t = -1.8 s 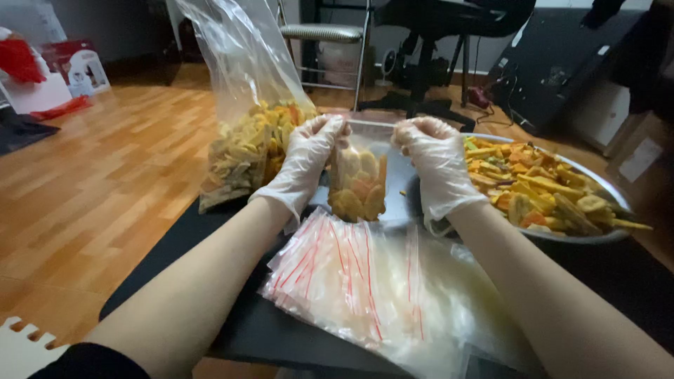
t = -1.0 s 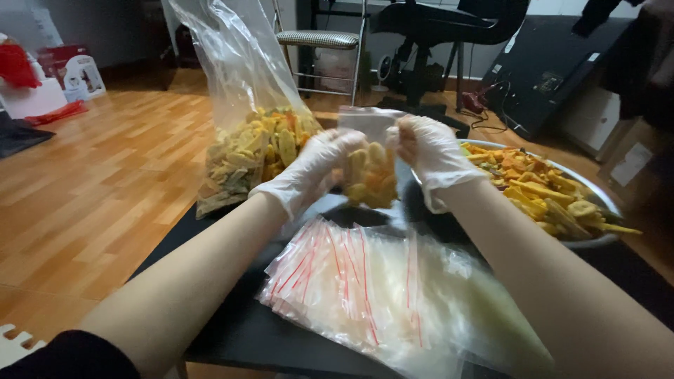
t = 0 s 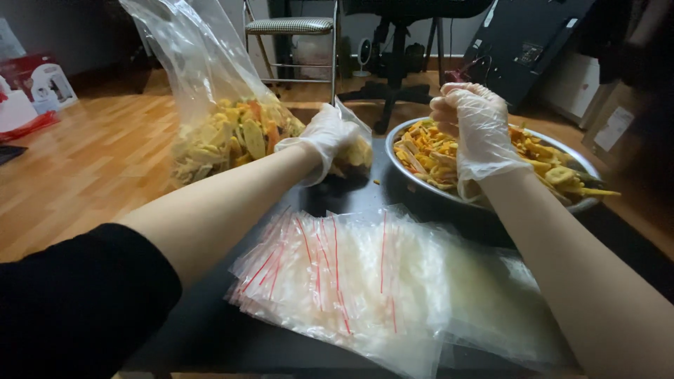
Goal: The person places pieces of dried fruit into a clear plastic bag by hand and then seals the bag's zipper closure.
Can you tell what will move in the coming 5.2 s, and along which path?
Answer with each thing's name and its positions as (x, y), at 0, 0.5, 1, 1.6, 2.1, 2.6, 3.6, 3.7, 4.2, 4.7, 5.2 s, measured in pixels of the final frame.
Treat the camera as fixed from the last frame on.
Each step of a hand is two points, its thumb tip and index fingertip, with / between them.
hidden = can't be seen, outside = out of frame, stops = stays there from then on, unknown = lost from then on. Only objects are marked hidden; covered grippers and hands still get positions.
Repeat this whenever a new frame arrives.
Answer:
small zip bag of round dried fruit slices: (353, 145) (358, 156) (359, 158) (347, 157) stops
clear zip bag with red seal: hidden hidden hidden (430, 282) (424, 275) (431, 262) (341, 110) (342, 113) (348, 122) stops
left hand: (360, 136)/(338, 122) (372, 157)/(365, 150) (367, 146)/(352, 139) (397, 235)/(398, 218) (390, 274)/(388, 233) (395, 252)/(392, 236) (343, 94)/(330, 91) (341, 94)/(332, 92) (350, 106)/(345, 102) stops
right hand: (444, 100)/(444, 88) (447, 100)/(444, 87) (444, 103)/(441, 90) (442, 106)/(437, 92) (424, 105)/(417, 94) (418, 104)/(412, 98) (339, 107)/(343, 92) (342, 108)/(346, 95) (342, 112)/(354, 110) (347, 105)/(353, 105) (350, 109)/(351, 111)

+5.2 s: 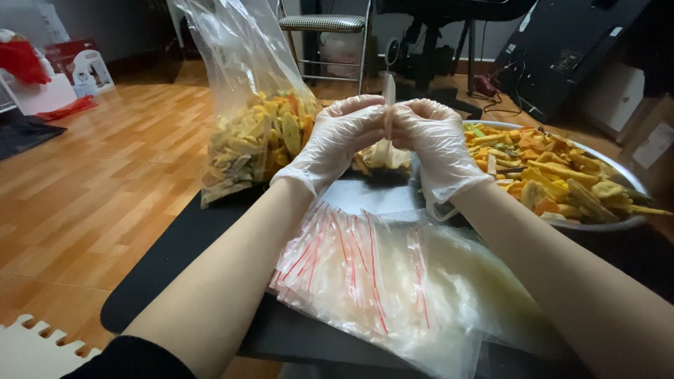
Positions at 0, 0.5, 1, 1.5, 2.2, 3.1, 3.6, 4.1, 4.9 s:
clear zip bag with red seal: (389, 118) (384, 123) (383, 121) (385, 124) (385, 121) (375, 117) (385, 156) (382, 155) (379, 156)
left hand: (387, 108)/(383, 99) (387, 107)/(376, 114) (384, 106)/(377, 111) (389, 122)/(384, 112) (383, 102)/(373, 105) (431, 160)/(444, 90) (408, 169)/(397, 149) (422, 173)/(392, 162) (424, 162)/(405, 150)
right hand: (389, 108)/(390, 110) (379, 110)/(383, 113) (379, 107)/(387, 116) (378, 112)/(387, 118) (425, 36)/(391, 93) (456, 72)/(427, 99) (459, 83)/(432, 123) (444, 155)/(436, 143) (420, 115)/(413, 126)

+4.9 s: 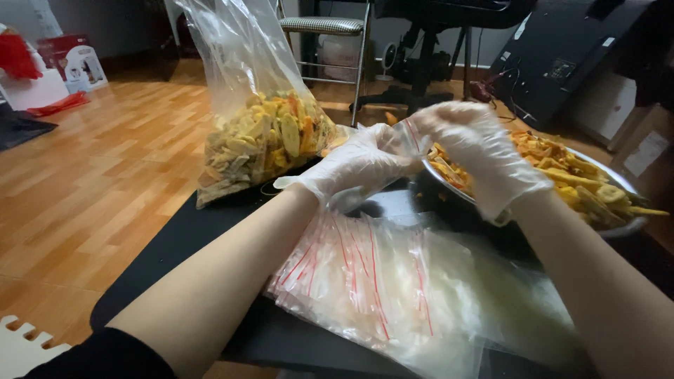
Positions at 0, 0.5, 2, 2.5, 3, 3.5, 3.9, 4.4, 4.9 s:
clear zip bag with red seal: (379, 158) (376, 161) (371, 157) (365, 158) (367, 162) (367, 161) (373, 160) (380, 163) (375, 162)
left hand: (424, 165)/(405, 152) (417, 170)/(396, 152) (410, 160)/(390, 147) (404, 148)/(385, 141) (406, 157)/(385, 145) (417, 159)/(398, 145) (415, 158)/(391, 145) (425, 176)/(403, 152) (421, 174)/(398, 151)
right hand: (421, 118)/(414, 129) (433, 168)/(441, 169) (407, 125)/(408, 123) (411, 143)/(419, 137) (410, 145)/(424, 139) (406, 141)/(401, 135) (400, 124)/(398, 117) (423, 158)/(445, 149) (427, 150)/(445, 141)

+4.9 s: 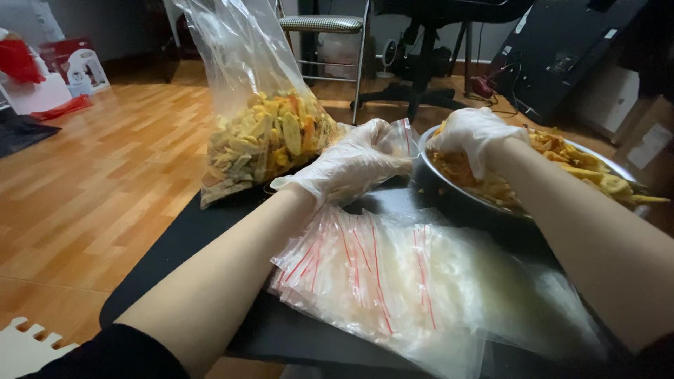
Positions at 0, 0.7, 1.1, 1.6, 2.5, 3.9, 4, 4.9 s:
clear zip bag with red seal: (375, 159) (376, 160) (372, 157) (364, 151) (371, 158) (374, 157) (373, 157) (376, 140)
dried fruit sticks: hidden (452, 118) (398, 129) hidden hidden hidden hidden hidden
left hand: (421, 170)/(398, 148) (422, 168)/(399, 145) (416, 147)/(394, 138) (405, 133)/(389, 121) (410, 147)/(390, 136) (411, 160)/(400, 142) (413, 164)/(395, 141) (339, 98)/(373, 127)
right hand: (427, 146)/(445, 137) (434, 96)/(435, 107) (392, 105)/(390, 110) (475, 150)/(483, 136) (424, 176)/(438, 143) (402, 130)/(391, 128) (396, 119)/(391, 127) (423, 100)/(423, 102)

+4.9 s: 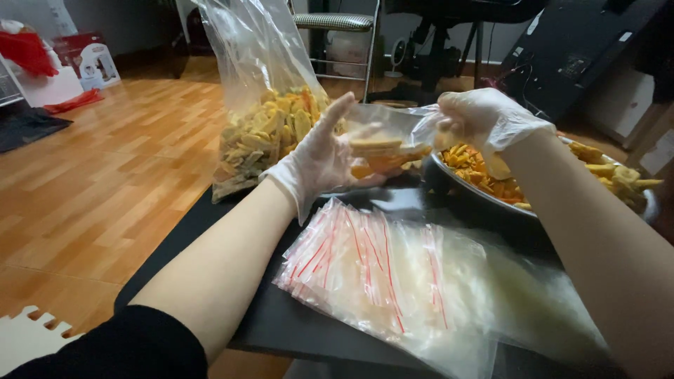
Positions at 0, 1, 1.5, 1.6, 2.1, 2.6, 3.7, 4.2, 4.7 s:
clear zip bag with red seal: (388, 139) (382, 132) (383, 133) (383, 132) (383, 133) (385, 134) (391, 135) (389, 153) (386, 145)
handful of yellow dried fruit pieces: hidden hidden hidden hidden hidden (509, 178) (454, 102) (450, 115) (452, 124)
left hand: (353, 96)/(385, 126) (340, 127)/(360, 129) (340, 127)/(366, 135) (341, 126)/(367, 135) (341, 127)/(368, 140) (344, 131)/(368, 140) (364, 127)/(369, 133) (381, 138)/(366, 136) (424, 201)/(427, 107)
right hand: (436, 100)/(436, 103) (494, 187)/(474, 149) (481, 175)/(475, 157) (479, 166)/(475, 155) (519, 182)/(493, 139) (507, 185)/(484, 157) (458, 93)/(447, 91) (462, 98)/(453, 108) (457, 111)/(451, 119)

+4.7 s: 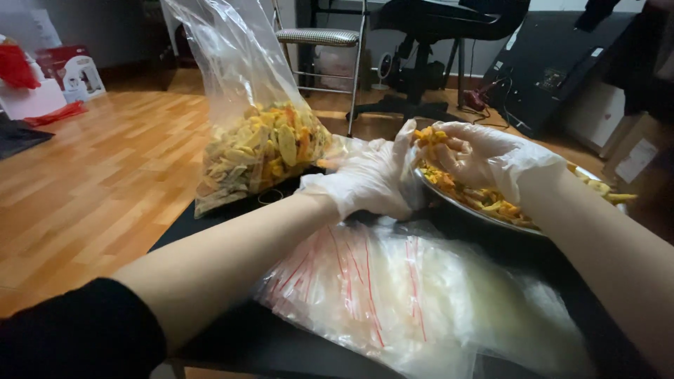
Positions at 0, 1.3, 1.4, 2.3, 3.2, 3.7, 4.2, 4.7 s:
clear zip bag with red seal: (369, 160) (372, 182) (373, 182) (378, 194) (378, 189) (380, 189) (381, 180) (374, 189)
handful of yellow dried fruit pieces: (432, 140) (462, 125) (454, 127) (425, 156) (399, 180) (394, 186) (392, 178) (384, 194)
left hand: (406, 215)/(407, 124) (419, 168)/(415, 156) (419, 158)/(415, 147) (428, 152)/(423, 146) (425, 143)/(418, 140) (405, 152)/(399, 152) (387, 111)/(399, 118) (399, 154)/(397, 151)
right hand: (436, 127)/(431, 135) (469, 115)/(452, 118) (462, 118)/(445, 120) (415, 144)/(410, 147) (423, 127)/(406, 133) (414, 153)/(413, 158) (412, 146)/(412, 145) (448, 128)/(454, 135)

